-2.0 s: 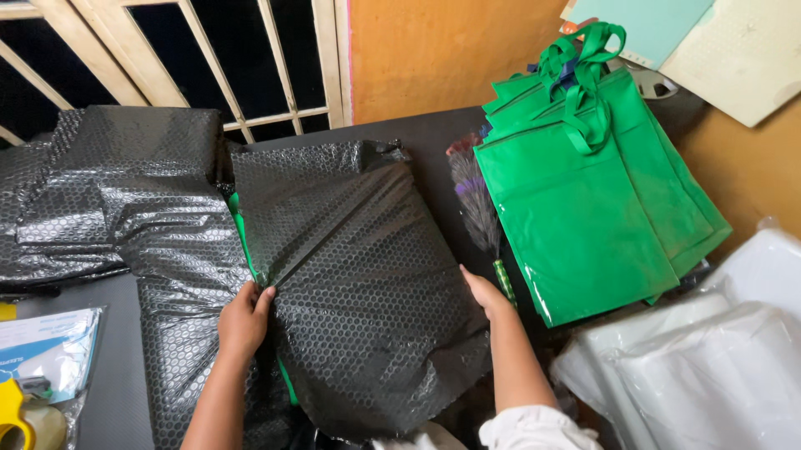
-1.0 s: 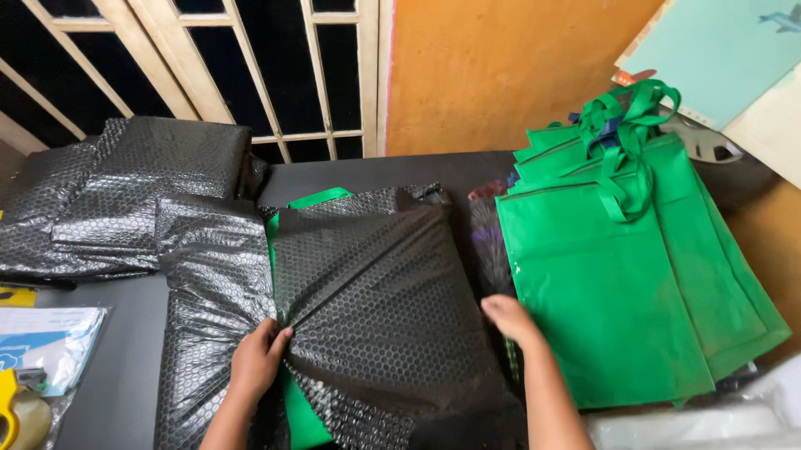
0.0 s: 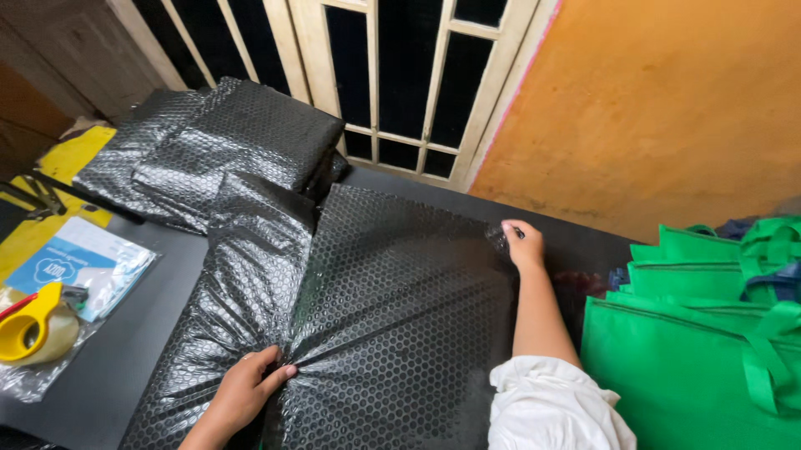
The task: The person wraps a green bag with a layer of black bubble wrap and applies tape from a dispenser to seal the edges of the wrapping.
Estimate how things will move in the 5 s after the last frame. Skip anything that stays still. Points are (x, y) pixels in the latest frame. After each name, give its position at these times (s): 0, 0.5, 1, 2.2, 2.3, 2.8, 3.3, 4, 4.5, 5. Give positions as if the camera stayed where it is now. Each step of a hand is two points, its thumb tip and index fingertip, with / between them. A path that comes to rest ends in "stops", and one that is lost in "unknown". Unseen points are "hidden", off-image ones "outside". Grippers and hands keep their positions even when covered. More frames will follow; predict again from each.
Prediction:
black bubble wrap around green bag: (344, 337) (349, 344) (338, 356) (305, 381) (302, 385) (301, 386) (306, 387) (291, 402) (284, 393) (283, 377)
left hand: (294, 368)/(267, 376) (304, 363)/(286, 332) (272, 365)/(292, 346) (272, 395)/(292, 357) (272, 399)/(291, 358) (272, 422)/(290, 355) (273, 421)/(289, 356) (264, 409)/(278, 344) (255, 351)/(277, 316) (74, 348)/(30, 330)
right hand: (506, 224)/(503, 222) (491, 212)/(505, 204) (298, 418)/(293, 371) outside outside outside outside (260, 415)/(274, 372) (254, 404)/(273, 365) (255, 403)/(274, 357)

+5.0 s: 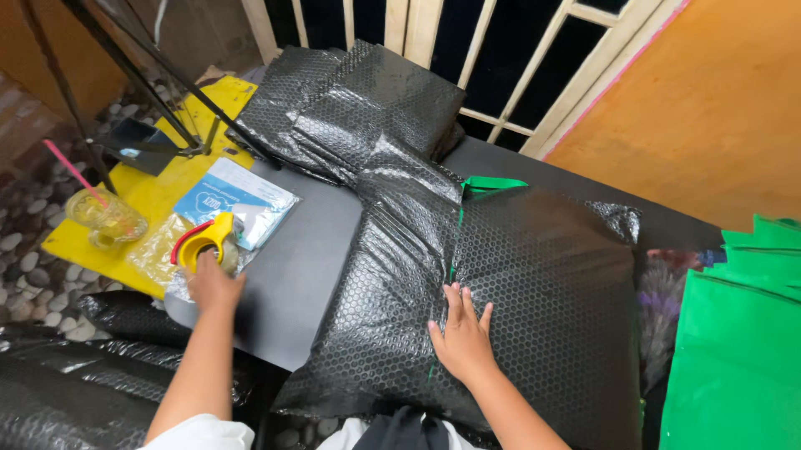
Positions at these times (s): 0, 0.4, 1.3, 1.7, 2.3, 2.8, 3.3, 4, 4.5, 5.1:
yellow and red tape dispenser: (205, 246) (206, 250) (436, 322) (464, 333) (474, 345) (478, 347) (480, 351) (489, 351) (493, 359) (476, 371)
left hand: (246, 271)/(211, 252) (218, 271)/(208, 265) (402, 347)/(421, 320) (433, 352)/(443, 346) (441, 358)/(452, 351) (445, 361)/(458, 353) (458, 358)/(450, 363) (463, 360)/(446, 369) (474, 361)/(459, 366) (470, 426)/(441, 390)
right hand: (432, 323)/(445, 289) (424, 323)/(430, 292) (458, 310)/(469, 314) (495, 279)/(491, 260) (512, 309)/(493, 305) (512, 309)/(509, 314) (528, 342)/(521, 345) (534, 338)/(524, 323) (533, 349)/(514, 329) (566, 356)/(585, 310)

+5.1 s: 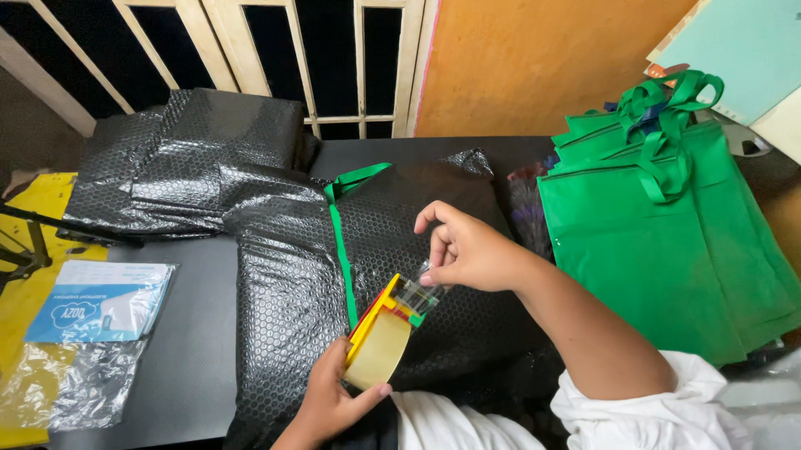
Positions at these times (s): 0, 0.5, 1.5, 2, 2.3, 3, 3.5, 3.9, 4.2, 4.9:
yellow and red tape dispenser: (383, 336) (361, 378) (127, 358) (146, 361) (151, 373) stops
piece of clear tape: (423, 288) (419, 300) (402, 311) (415, 288) (399, 291) (385, 303) (363, 283) (353, 289) stops
left hand: (388, 383)/(355, 367) (328, 403)/(316, 410) (153, 352)/(137, 385) (182, 349)/(130, 354) (322, 326)/(303, 291) (361, 303)/(346, 303) (353, 300)/(342, 311) stops
right hand: (421, 283)/(422, 239) (429, 278)/(429, 238) (406, 301)/(410, 281) (405, 275)/(400, 261) (399, 282)/(384, 265) (375, 294)/(375, 270) (357, 277)/(368, 261) (353, 281)/(365, 267) (353, 282)/(365, 272) (357, 289)/(355, 285)

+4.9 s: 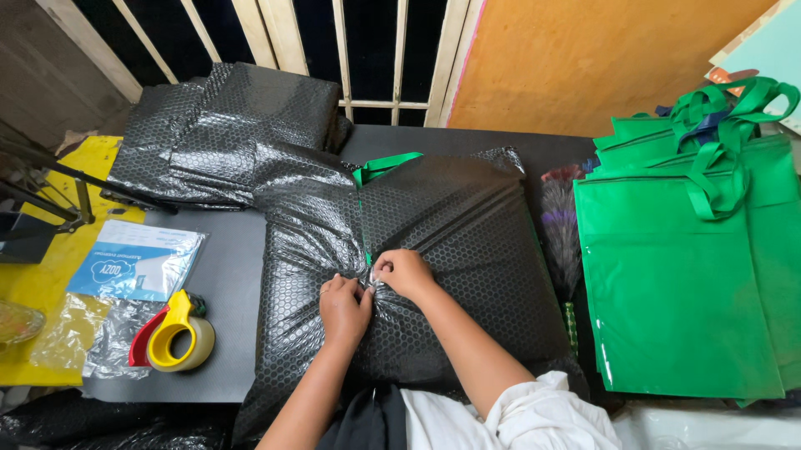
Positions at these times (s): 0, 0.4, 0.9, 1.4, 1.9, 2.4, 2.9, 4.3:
piece of clear tape: (373, 278) (372, 281) (363, 283) (361, 281) (360, 277) stops
left hand: (370, 292)/(360, 298) (371, 292)/(360, 297) (372, 294)/(360, 301) (368, 286)/(352, 287) (361, 280)/(359, 285) (351, 276)/(348, 292) (358, 277)/(350, 290) (344, 280)/(345, 285)
right hand: (378, 278)/(376, 274) (373, 276)/(371, 272) (362, 277)/(367, 276) (364, 276)/(373, 276) (365, 276)/(368, 276) (359, 277)/(368, 277) (355, 275)/(369, 277) (372, 299)/(363, 268)

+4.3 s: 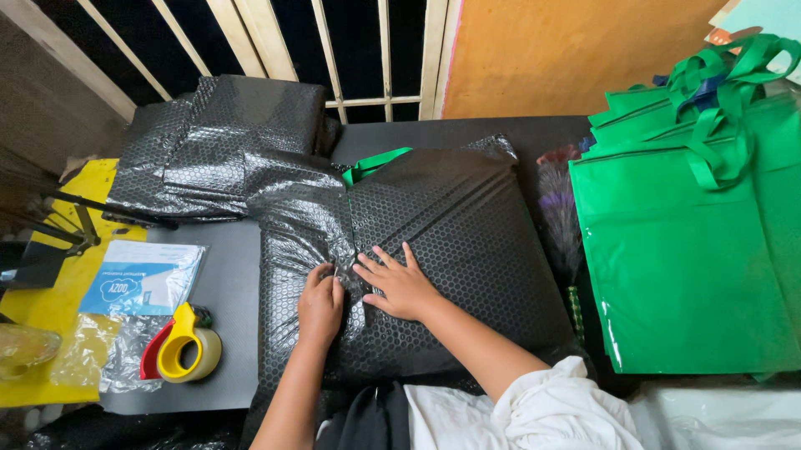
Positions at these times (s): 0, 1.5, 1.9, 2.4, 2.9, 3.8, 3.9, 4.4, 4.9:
black bubble wrap around green bag: (396, 264) (396, 262) (397, 262) (394, 263) (395, 268) (440, 260) (443, 258) (450, 259) (464, 251)
left hand: (336, 280)/(339, 285) (337, 279)/(338, 283) (335, 281)/(326, 285) (327, 281)/(328, 267) (353, 306)/(342, 275) (339, 281)/(316, 271) (343, 277)/(315, 269) (337, 338)/(307, 322) (230, 362)/(187, 350)
right hand: (363, 297)/(353, 267) (364, 309)/(353, 275) (361, 321)/(354, 276) (359, 320)/(354, 274) (374, 308)/(372, 271) (560, 259)/(592, 245) (560, 251)/(592, 237) (562, 273)/(586, 241) (562, 268)/(584, 245)

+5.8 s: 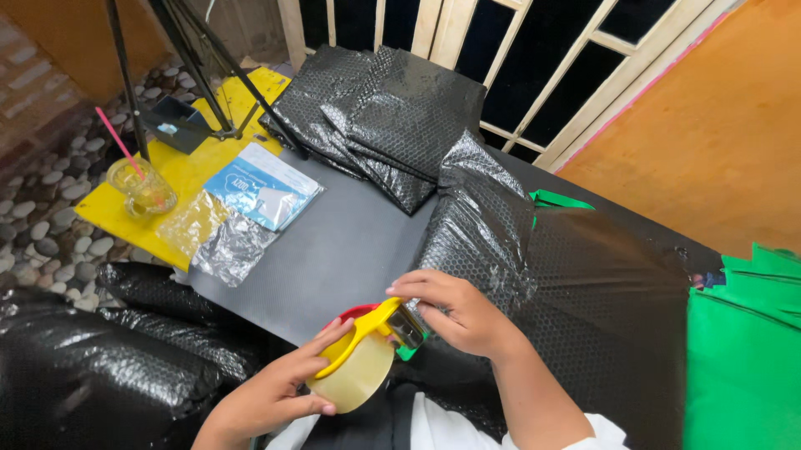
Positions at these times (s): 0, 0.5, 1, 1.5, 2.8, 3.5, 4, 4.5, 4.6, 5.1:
yellow and red tape dispenser: (364, 355) (368, 391) (376, 394) (374, 410) (341, 405) (305, 420) (262, 425) outside outside (128, 445)
piece of clear tape: hidden hidden hidden hidden (378, 343) (336, 352) (283, 361) (226, 318) (208, 314) (206, 305)
left hand: (338, 411)/(332, 392) (352, 443)/(347, 426) (361, 437)/(361, 388) (366, 443)/(362, 428) (334, 435)/(335, 404) outside/(300, 435) outside outside outside outside
right hand: (419, 304)/(389, 295) (416, 346)/(409, 338) (415, 350)/(422, 357) (416, 375)/(418, 383) (391, 323)/(395, 289) (332, 349)/(331, 326) (288, 361)/(296, 347) (233, 306)/(243, 281) (220, 295)/(220, 281) (211, 291)/(211, 274)

